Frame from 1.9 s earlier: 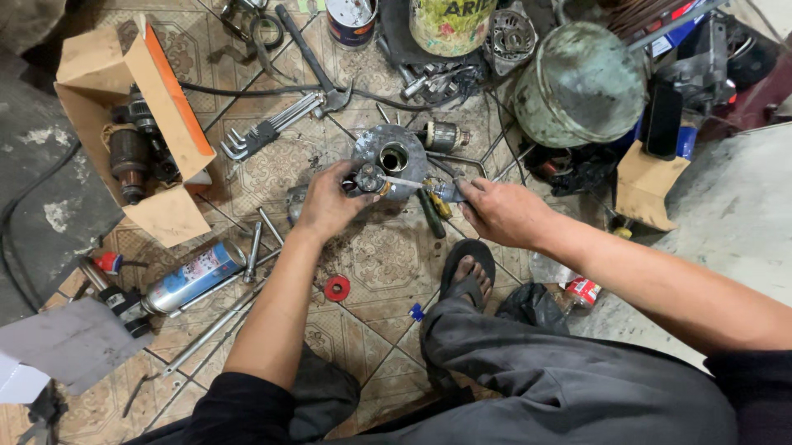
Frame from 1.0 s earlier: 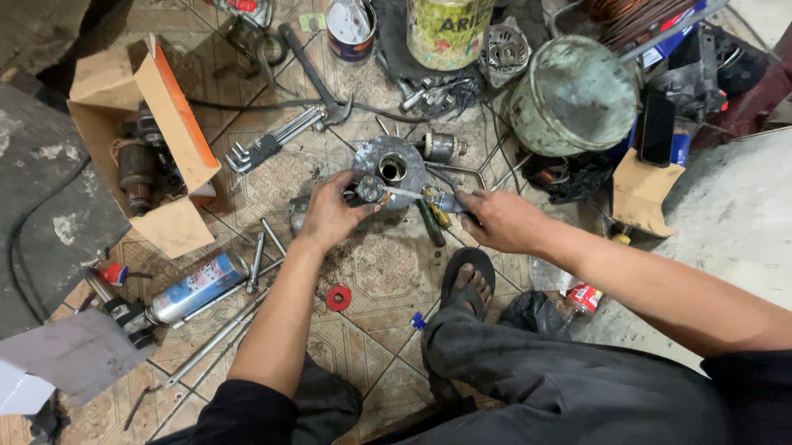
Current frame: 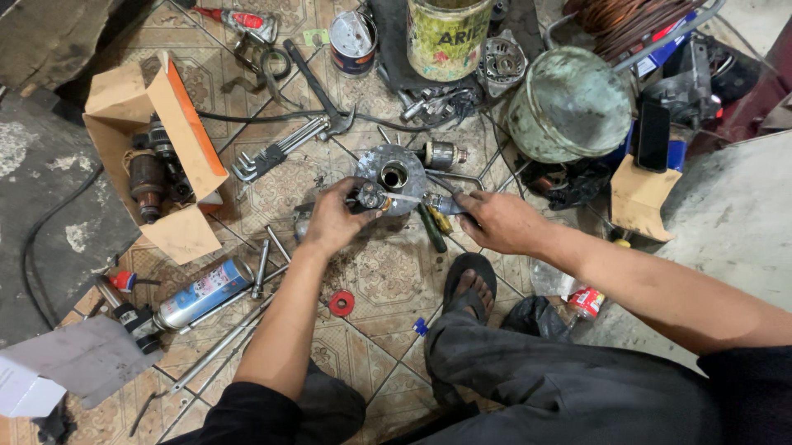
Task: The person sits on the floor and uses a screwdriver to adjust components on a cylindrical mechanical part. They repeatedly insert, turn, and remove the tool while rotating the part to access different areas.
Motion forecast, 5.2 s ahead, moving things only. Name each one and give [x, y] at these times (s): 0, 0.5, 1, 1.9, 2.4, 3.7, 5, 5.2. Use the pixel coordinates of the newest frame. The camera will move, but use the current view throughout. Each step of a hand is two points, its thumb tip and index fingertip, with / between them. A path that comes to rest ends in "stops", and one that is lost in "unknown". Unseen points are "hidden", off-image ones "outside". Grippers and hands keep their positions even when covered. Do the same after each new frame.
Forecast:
soldering iron with grey-blue handle: [445, 204] [455, 177] [488, 121] [470, 168] [478, 160] [478, 171] [472, 181] [464, 184]
cylindrical starter solenoid: [369, 197] [368, 160] [352, 73] [344, 131] [360, 126] [356, 123] [339, 154] [337, 150]
left hand: [394, 208]/[367, 162] [395, 171]/[375, 124] [374, 110]/[362, 37] [360, 160]/[344, 100] [374, 162]/[360, 95] [381, 158]/[354, 90] [349, 159]/[342, 130] [349, 158]/[340, 130]
right hand: [434, 216]/[431, 179] [453, 192]/[451, 154] [500, 149]/[503, 103] [493, 200]/[494, 158] [508, 198]/[510, 151] [502, 211]/[505, 168] [501, 216]/[503, 174] [496, 220]/[497, 179]

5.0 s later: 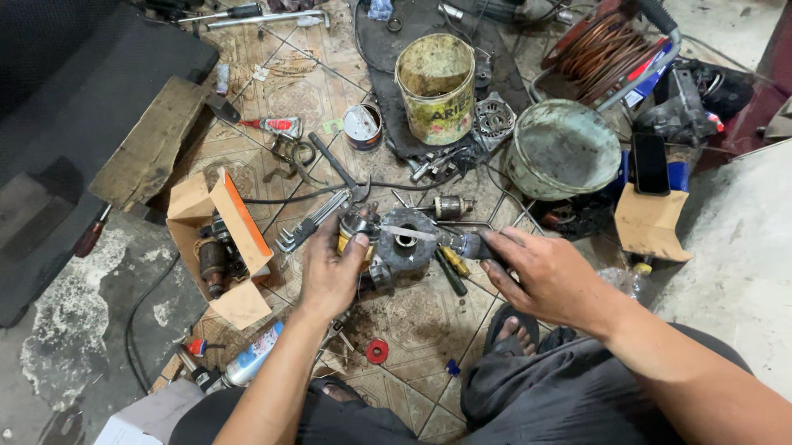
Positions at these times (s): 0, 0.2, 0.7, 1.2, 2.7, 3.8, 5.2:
soldering iron with grey-blue handle: [460, 244] [457, 245] [456, 243] [451, 217] [459, 226] [452, 235] [438, 252]
cylindrical starter solenoid: [355, 232] [353, 231] [363, 236] [374, 212] [349, 244] [354, 251] [378, 249]
left hand: [363, 236]/[356, 212] [362, 236]/[354, 215] [382, 239]/[357, 211] [392, 199]/[363, 178] [347, 252]/[350, 218] [366, 271]/[349, 223] [400, 244]/[370, 226]
right hand: [488, 269]/[485, 234] [487, 272]/[484, 237] [470, 263]/[467, 232] [416, 216]/[417, 181] [484, 245]/[476, 214] [482, 251]/[470, 217] [427, 262]/[431, 238]

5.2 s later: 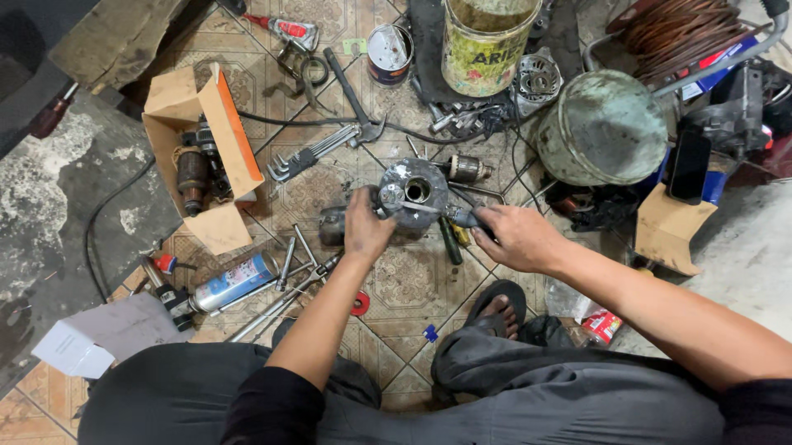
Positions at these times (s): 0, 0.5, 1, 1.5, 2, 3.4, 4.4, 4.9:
cylindrical starter solenoid: [387, 198] [353, 208] [374, 215] stops
left hand: [413, 198]/[382, 170] [374, 199]/[360, 189] [376, 175]/[369, 181] [359, 225]/[358, 205] [359, 235]/[357, 222] [355, 243]/[353, 234] [363, 244]/[360, 236] [364, 240]/[359, 233]
right hand: [445, 224]/[452, 198] [436, 216]/[445, 192] [437, 217]/[444, 188] [444, 215]/[447, 187] [441, 214]/[444, 182] [442, 216]/[446, 194] stops

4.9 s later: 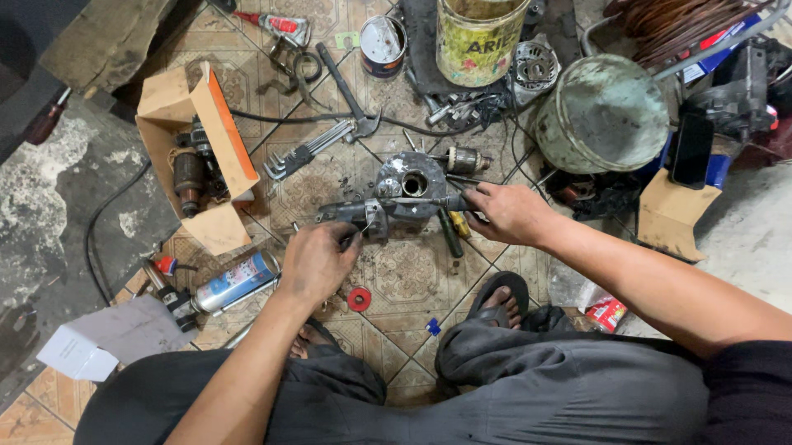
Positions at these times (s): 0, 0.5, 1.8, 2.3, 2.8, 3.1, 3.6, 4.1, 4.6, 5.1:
soldering iron with grey-blue handle: [450, 201] [450, 202] [453, 202] [451, 202] [451, 203] [453, 200] [456, 199] [468, 180] [485, 162] [499, 157]
cylindrical starter solenoid: [372, 211] [372, 211] [372, 211] [372, 211] [370, 209] [373, 208] [383, 191] [381, 172] [385, 153] [384, 151]
left hand: [361, 236]/[356, 228] [363, 238]/[360, 229] [321, 202]/[305, 178] [337, 216]/[320, 187] [385, 218]/[366, 184] [392, 214]/[372, 163] [409, 202]/[392, 157] [404, 183]/[393, 139] [391, 182]/[380, 122] [378, 184]/[370, 120]
right hand: [441, 218]/[445, 181] [442, 218]/[444, 179] [447, 219]/[449, 182] [444, 218]/[447, 182] [437, 217]/[440, 179] [437, 215]/[439, 177] [434, 213]/[437, 170] [449, 194]/[449, 151] [496, 176]/[491, 131] [521, 173]/[513, 129]

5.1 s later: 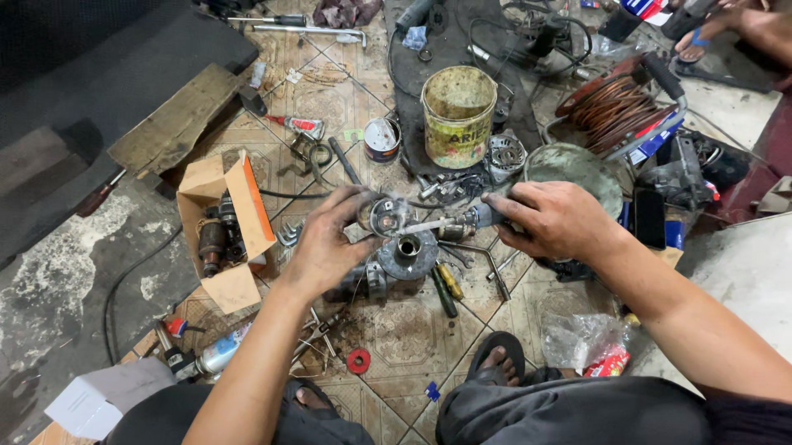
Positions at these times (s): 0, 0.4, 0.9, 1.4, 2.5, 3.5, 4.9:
soldering iron with grey-blue handle: [473, 218] [473, 216] [475, 221] [473, 219] [494, 222] [497, 219] [499, 211]
cylindrical starter solenoid: [384, 216] [384, 218] [381, 218] [384, 217] [401, 228] [409, 229] [402, 214]
left hand: [379, 242]/[373, 193] [380, 244]/[375, 194] [379, 245]/[373, 197] [384, 245]/[378, 197] [415, 248]/[402, 209] [422, 250]/[409, 213] [414, 235]/[394, 193]
right hand: [492, 230]/[481, 196] [498, 231]/[484, 195] [496, 234]/[483, 199] [505, 230]/[492, 200] [534, 240]/[515, 204] [538, 232]/[512, 201] [534, 227]/[515, 197]

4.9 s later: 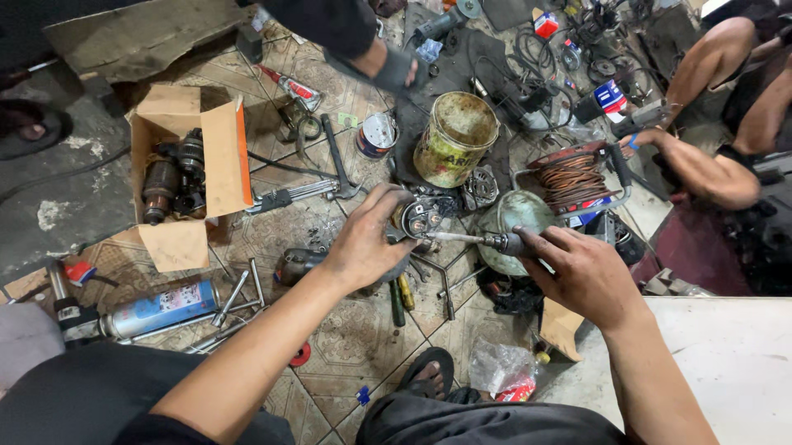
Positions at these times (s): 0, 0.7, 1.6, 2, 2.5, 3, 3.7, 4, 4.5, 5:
right hand: [527, 264]/[521, 233] [533, 264]/[531, 229] [537, 268]/[536, 232] [533, 264]/[534, 231] [535, 261]/[534, 229] [535, 264]/[533, 232] [544, 266]/[532, 232] [544, 265]/[533, 234] [530, 268]/[524, 231] [526, 269]/[521, 234]

